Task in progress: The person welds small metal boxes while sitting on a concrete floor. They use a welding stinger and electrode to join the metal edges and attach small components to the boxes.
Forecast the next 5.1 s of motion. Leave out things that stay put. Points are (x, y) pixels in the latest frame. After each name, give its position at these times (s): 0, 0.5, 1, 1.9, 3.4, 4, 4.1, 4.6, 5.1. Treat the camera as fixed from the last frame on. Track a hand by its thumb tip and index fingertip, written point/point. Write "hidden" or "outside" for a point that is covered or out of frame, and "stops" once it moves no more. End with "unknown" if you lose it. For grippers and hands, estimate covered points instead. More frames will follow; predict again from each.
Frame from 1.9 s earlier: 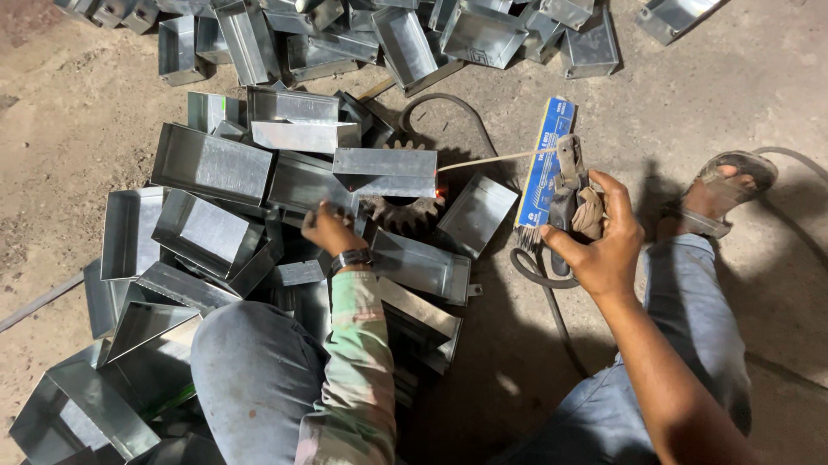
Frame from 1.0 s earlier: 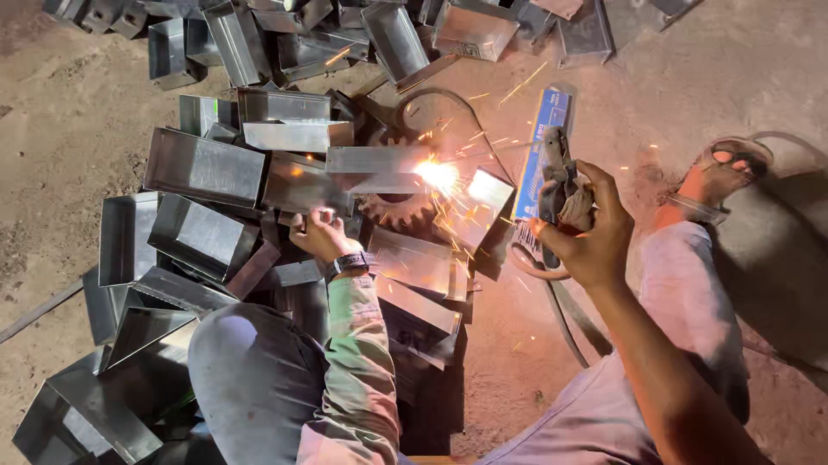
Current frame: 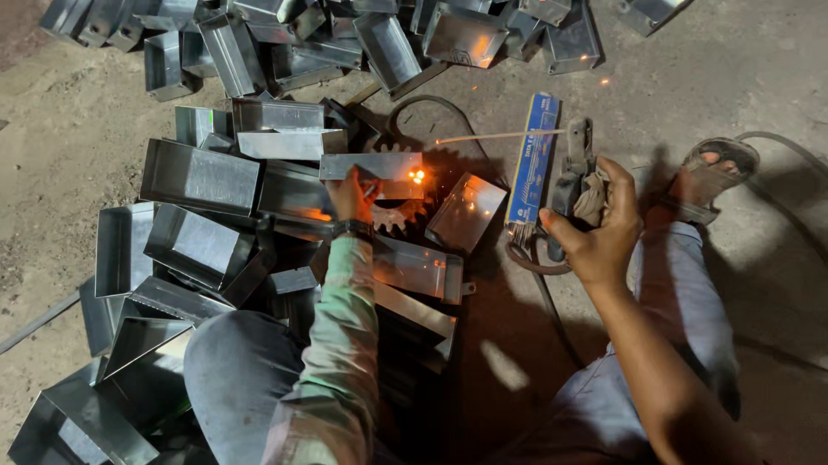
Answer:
welding stinger with electrode: (573, 185) (568, 190) (551, 196) (544, 194) (724, 171) (571, 206) (577, 204) (565, 213) (558, 213)
small galvanized metal box: (371, 174) (387, 196) (385, 197) (373, 200) hidden hidden hidden hidden hidden
small galvanized metal box: (414, 320) (414, 320) (414, 320) (414, 320) (414, 320) (414, 318) (420, 306) (399, 227) (386, 177)
left hand: (350, 168)/(345, 167) (389, 170)/(383, 169) (366, 171)/(362, 162) (322, 169)/(318, 169) unknown
right hand: (546, 210)/(598, 160) (544, 215)/(591, 166) (529, 222)/(570, 171) (524, 223)/(561, 169) (698, 175)/(760, 152) (553, 224)/(597, 182) (552, 227)/(595, 186) (542, 231)/(585, 193) (531, 233)/(581, 195)

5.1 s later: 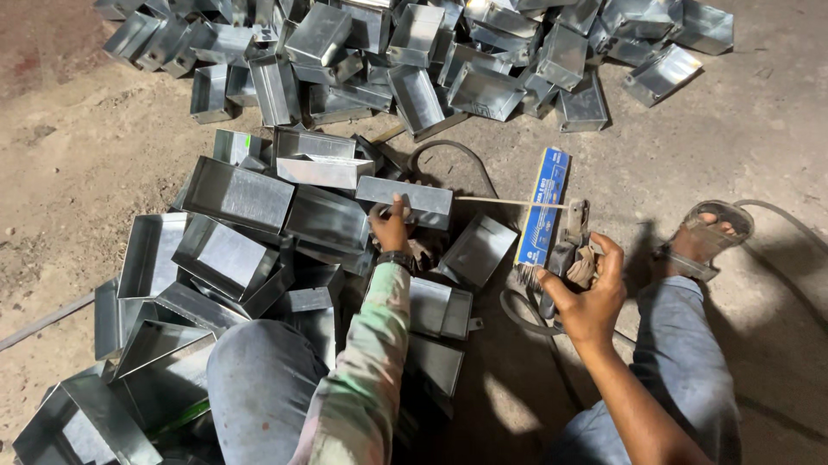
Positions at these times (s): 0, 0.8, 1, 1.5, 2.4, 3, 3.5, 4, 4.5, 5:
welding stinger with electrode: (569, 252) (561, 250) (561, 250) (558, 251) (569, 246) (554, 253) (552, 256) (555, 254) (570, 248) (565, 251)
small galvanized metal box: (404, 207) (402, 197) (402, 197) (402, 197) (408, 209) (409, 215) (404, 216) (405, 215) (406, 213) (406, 230)
left hand: (393, 199)/(387, 202) (339, 258)/(329, 261) (338, 259)/(327, 263) (345, 259)/(334, 262) (399, 192)/(400, 186) (372, 179)/(371, 170) (347, 180)/(345, 171) (369, 182)/(364, 173) (397, 220)/(406, 200) (393, 214)/(401, 213)
right hand: (543, 268)/(592, 237) (539, 270)/(579, 233) (539, 271)/(579, 232) (533, 268)/(576, 232) (538, 263)/(591, 233) (529, 271)/(575, 238) (531, 275)/(571, 237) (532, 272)/(572, 236) (539, 264)/(593, 235) (534, 270)/(584, 236)

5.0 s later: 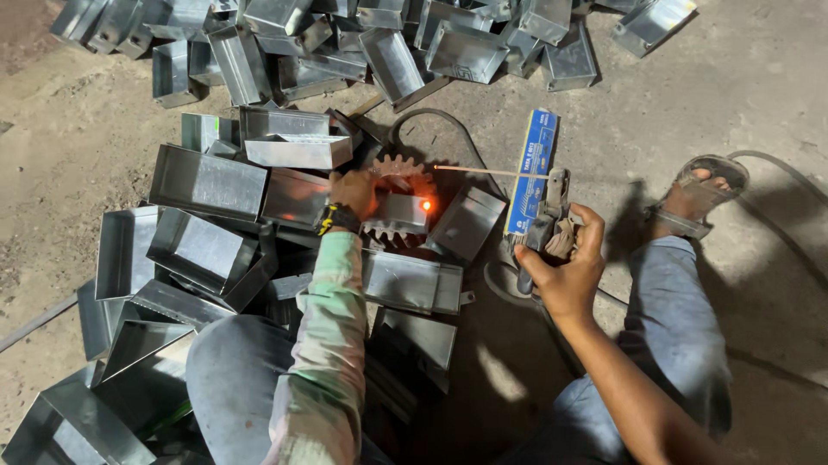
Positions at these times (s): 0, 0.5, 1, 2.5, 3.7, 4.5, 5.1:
welding stinger with electrode: (550, 223) (540, 238) (530, 247) (560, 219) (535, 218) (519, 215) (516, 218)
small galvanized metal box: (388, 211) (386, 211) (372, 206) (386, 207) (374, 173) stops
left hand: (374, 195)/(382, 192) (368, 181)/(367, 170) (304, 166)/(301, 166) (383, 198)/(388, 179) (364, 170)/(363, 172) (320, 228)/(311, 233) (324, 230)/(311, 234)
right hand: (519, 245)/(569, 206) (520, 274)/(560, 220) (514, 281)/(547, 223) (529, 252)/(585, 204) (509, 245)/(554, 202) (495, 239)/(537, 194) (496, 244)/(530, 197)

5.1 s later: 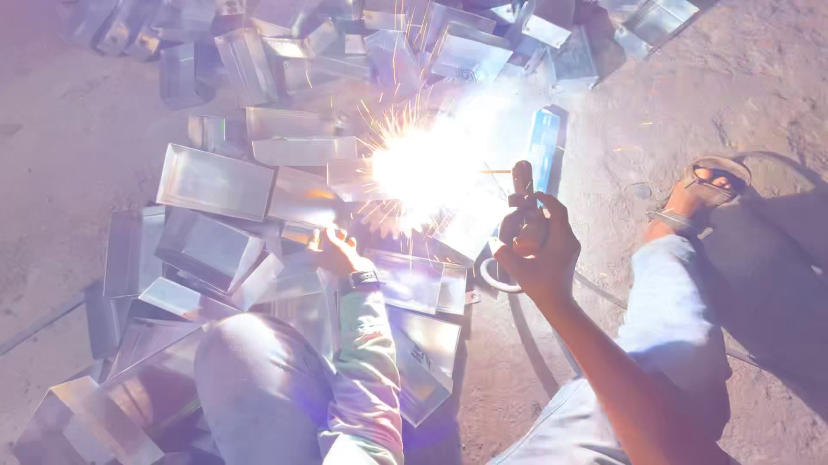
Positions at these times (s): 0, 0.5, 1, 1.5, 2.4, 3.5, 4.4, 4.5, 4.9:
welding stinger with electrode: (521, 217) (533, 217) (522, 223) (521, 223) (536, 228) (516, 238) (550, 220) (544, 222) (521, 229)
small galvanized metal box: (373, 177) (373, 177) (373, 177) (379, 180) (391, 184) (380, 202) (388, 186) stops
left hand: (329, 229)/(316, 233) (335, 221)/(330, 223) (343, 222)/(337, 222) (345, 219)/(335, 219) (400, 172)/(397, 168) (309, 184)/(307, 178) (362, 148)/(355, 141) (367, 140)/(361, 133) (331, 152)/(328, 151)
right hand: (501, 243)/(535, 196) (501, 238)/(552, 198) (493, 244)/(541, 202) (494, 244)/(539, 201) (502, 249)/(559, 221) (490, 262)/(536, 221) (512, 235)/(575, 204) (509, 239)/(568, 207) (489, 252)/(542, 213)

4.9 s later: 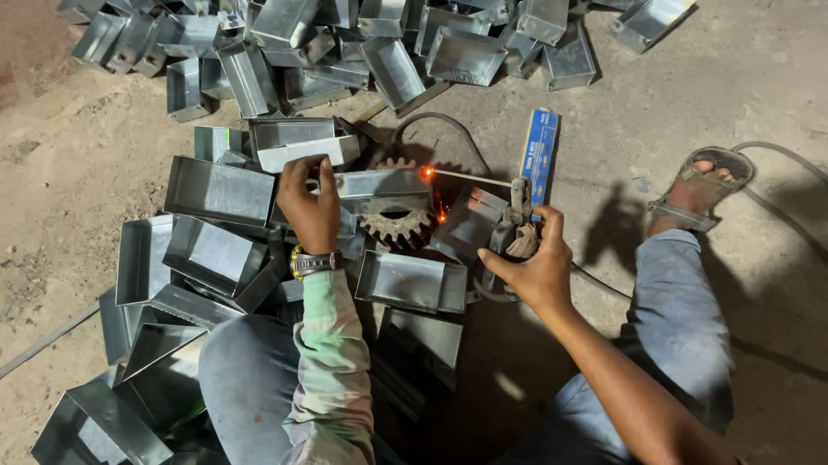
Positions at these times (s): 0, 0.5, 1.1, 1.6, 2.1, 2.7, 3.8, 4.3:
left hand: (325, 160)/(322, 159) (323, 166)/(323, 167) (325, 169)/(323, 165) (326, 170)/(324, 170) (328, 172)/(326, 171) (330, 173)/(328, 175) stops

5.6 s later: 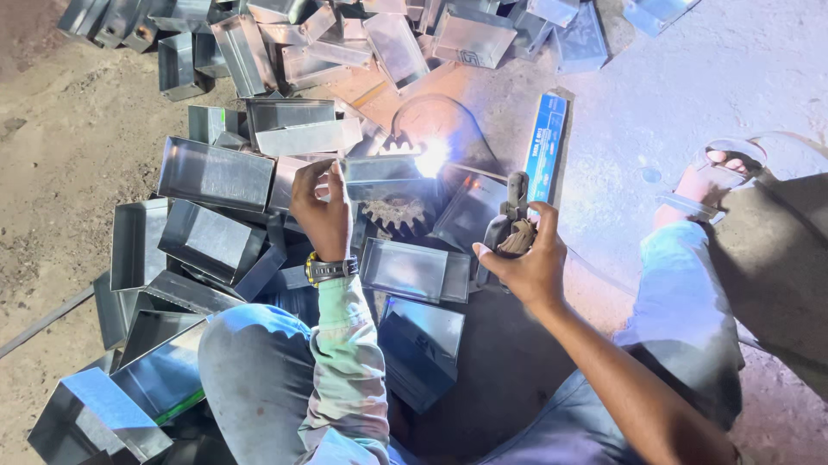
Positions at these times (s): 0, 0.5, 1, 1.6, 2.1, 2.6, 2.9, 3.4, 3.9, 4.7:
welding stinger with electrode: (511, 225) (521, 225) (599, 196) (632, 196) (638, 205) (648, 207) (620, 211) (568, 214) (544, 210) (533, 213)
small galvanized metal box: (384, 176) (386, 177) (399, 172) (422, 155) (436, 194) outside hidden hidden hidden hidden
small galvanized metal box: (405, 269) (405, 269) (405, 269) (405, 269) (405, 269) (405, 269) (405, 269) (396, 276) (399, 272) (393, 165)
left hand: (335, 163)/(333, 164) (346, 165)/(341, 159) (400, 180)/(400, 145) (379, 179)/(380, 138) (389, 215)/(409, 178) outside (396, 129)/(380, 99) (421, 257)/(429, 274) (420, 234)/(416, 248) (373, 183)/(372, 190)
right hand: (478, 244)/(530, 206) (494, 236)/(547, 200) (555, 207)/(632, 186) (597, 199)/(664, 191) (609, 206)/(678, 194) (618, 211)/(686, 202) (596, 207)/(660, 194) (545, 221)/(600, 194) (514, 226)/(571, 192) (506, 236)/(552, 196)

